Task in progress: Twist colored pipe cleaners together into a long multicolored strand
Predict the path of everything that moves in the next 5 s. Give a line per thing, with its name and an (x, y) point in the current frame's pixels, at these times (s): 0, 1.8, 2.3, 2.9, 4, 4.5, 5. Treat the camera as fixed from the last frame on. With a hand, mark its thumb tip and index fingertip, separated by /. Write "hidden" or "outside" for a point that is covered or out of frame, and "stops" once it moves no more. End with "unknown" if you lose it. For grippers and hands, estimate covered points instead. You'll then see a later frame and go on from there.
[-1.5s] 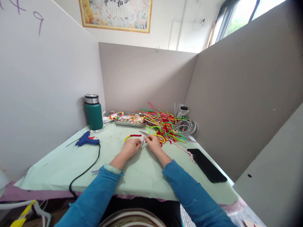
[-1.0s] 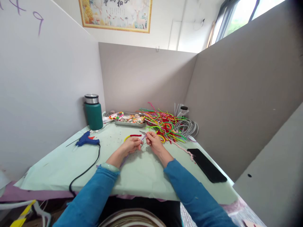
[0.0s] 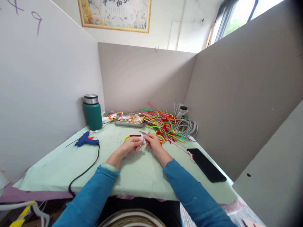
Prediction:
purple pipe cleaner: (128, 155) (156, 133) (159, 133) (161, 132) (146, 140) (142, 140) (142, 139)
right hand: (145, 136)/(148, 140) (163, 128)/(164, 130) (172, 127)/(172, 128) (172, 126)/(172, 127) (146, 140)/(145, 142) (142, 141)/(142, 142) (144, 140)/(142, 141)

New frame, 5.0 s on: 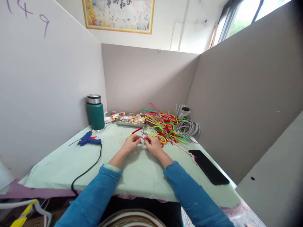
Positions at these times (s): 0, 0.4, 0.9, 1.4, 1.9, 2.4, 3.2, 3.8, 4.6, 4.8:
purple pipe cleaner: (143, 139) (144, 139) (143, 141) (144, 138) (150, 135) (154, 136) (153, 126) (122, 159) (147, 118) (124, 131)
curved band wrapped in red, yellow and green pipe cleaners: (133, 133) (133, 133) (135, 133) (136, 132) (143, 131) (143, 129) (135, 136) (133, 136) (133, 136) (136, 136)
left hand: (142, 139)/(142, 139) (142, 139)/(141, 140) (142, 138)/(141, 140) (141, 135)/(139, 137) (144, 141)/(144, 142) (144, 145)/(145, 146) (142, 146)/(143, 145) (141, 145)/(143, 145) (142, 147)/(144, 147) (142, 147)/(144, 148)
right hand: (146, 140)/(144, 141) (145, 141)/(143, 142) (144, 141)/(142, 142) (145, 138)/(143, 143) (150, 135)/(151, 137) (155, 132)/(156, 135) (146, 135)/(145, 138) (142, 141)/(141, 140) (145, 141)/(144, 142) (145, 141)/(143, 142)

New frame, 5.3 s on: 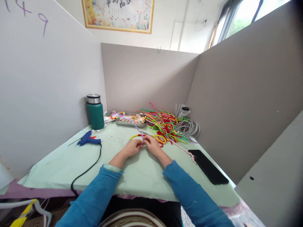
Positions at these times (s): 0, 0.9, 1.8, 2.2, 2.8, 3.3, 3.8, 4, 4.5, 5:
purple pipe cleaner: (133, 122) (155, 119) (166, 128) (165, 158) (170, 154) (171, 150) (172, 150) (173, 150) (171, 155) (167, 164)
left hand: (141, 147)/(143, 146) (143, 145)/(144, 145) (142, 144)/(142, 144) (142, 143)/(142, 144) (142, 143)/(143, 142) (140, 141)/(141, 143) (141, 140)/(141, 142) (141, 139)/(141, 142) (140, 139)/(141, 141) (138, 138)/(137, 142)

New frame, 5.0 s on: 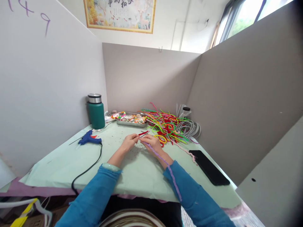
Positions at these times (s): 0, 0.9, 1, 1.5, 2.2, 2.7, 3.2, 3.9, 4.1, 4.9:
purple pipe cleaner: (167, 164) (158, 165) (158, 165) (159, 170) (158, 170) (156, 167) (152, 163) (149, 165) (140, 161) (127, 139)
left hand: (139, 138)/(138, 142) (139, 136)/(139, 138) (140, 136)/(139, 138) (141, 138)/(140, 142) (142, 140)/(142, 141) stops
right hand: (142, 142)/(139, 141) (145, 139)/(142, 135) (146, 138)/(144, 133) (142, 143)/(140, 136) (142, 142)/(141, 136) (142, 142)/(143, 140) (144, 142)/(143, 134) (145, 137)/(144, 148) (145, 137)/(143, 144) (145, 137)/(146, 139)

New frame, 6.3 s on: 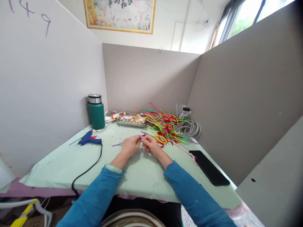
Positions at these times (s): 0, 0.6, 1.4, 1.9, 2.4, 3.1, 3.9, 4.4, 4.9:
purple pipe cleaner: (141, 138) (141, 134) (151, 123) (149, 123) (154, 125) (153, 138) (153, 143) (151, 149) (150, 148)
right hand: (143, 139)/(145, 142) (148, 135)/(147, 138) (148, 135)/(145, 139) (144, 137)/(142, 141) (143, 138)/(141, 141) (145, 141)/(144, 133) (143, 145)/(142, 143) (142, 148)/(139, 140) (142, 146)/(141, 135)

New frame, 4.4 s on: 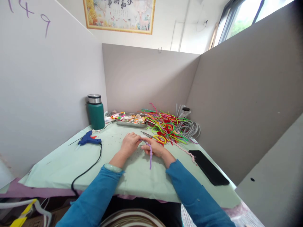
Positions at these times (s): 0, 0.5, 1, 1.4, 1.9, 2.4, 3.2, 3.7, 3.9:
purple pipe cleaner: (151, 149) (150, 148) (148, 144) (147, 144) (147, 150) (147, 125) (152, 132) (152, 134) (152, 136)
curved band wrapped in red, yellow and green pipe cleaners: (141, 139) (140, 137) (140, 134) (138, 133) (137, 137) (138, 134) (139, 133) stops
right hand: (142, 148)/(139, 140) (141, 146)/(141, 135) (142, 146)/(141, 134) (150, 137)/(149, 133) (146, 140)/(143, 137) (145, 139)/(142, 138) (143, 140)/(142, 143) stops

